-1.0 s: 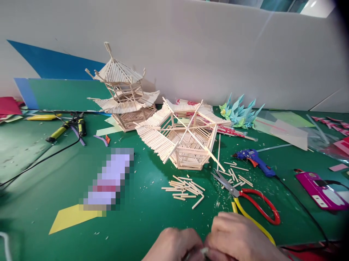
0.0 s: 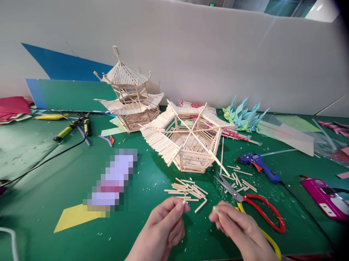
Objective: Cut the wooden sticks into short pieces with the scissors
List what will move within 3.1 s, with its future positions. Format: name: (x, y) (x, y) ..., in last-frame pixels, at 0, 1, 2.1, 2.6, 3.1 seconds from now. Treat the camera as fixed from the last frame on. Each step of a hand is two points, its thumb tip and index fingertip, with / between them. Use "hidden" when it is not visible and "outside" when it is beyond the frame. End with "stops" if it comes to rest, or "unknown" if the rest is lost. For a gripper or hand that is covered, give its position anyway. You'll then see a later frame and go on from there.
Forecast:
wooden stick: (183, 203) (192, 195) (194, 200) stops
short wooden stick piece: (214, 210) (202, 196) (198, 197) stops
left hand: (186, 201)/(190, 212) (194, 197)/(197, 206) (197, 202)/(201, 223) (198, 202)/(202, 217) (198, 202)/(202, 212)
right hand: (218, 215)/(210, 223) (198, 198)/(192, 204) (195, 198)/(192, 212) (195, 198)/(194, 210) (196, 198)/(193, 208)

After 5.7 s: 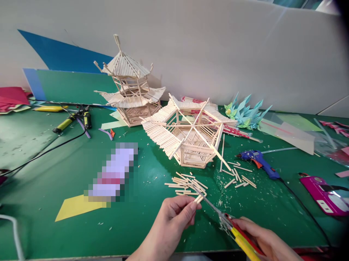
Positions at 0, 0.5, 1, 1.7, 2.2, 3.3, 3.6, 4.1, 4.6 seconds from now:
red and yellow scissors: hidden hidden (240, 213) (237, 212) (225, 198) (222, 191) (216, 191) (217, 192) (220, 190)
wooden stick: (197, 200) (199, 200) (200, 200) (204, 198) (205, 209) (197, 215) (196, 216) (196, 211) (195, 212)
short wooden stick piece: (200, 201) (201, 202) (202, 201) (206, 200) (206, 209) (199, 209) (201, 203) (201, 197) (201, 197)
left hand: (200, 202)/(203, 216) (203, 202)/(205, 217) (203, 202)/(206, 216) (205, 202)/(210, 214) (211, 209)/(210, 222) (206, 212)/(207, 224) (208, 212)/(206, 225) (208, 203)/(209, 218) (207, 203)/(208, 218)

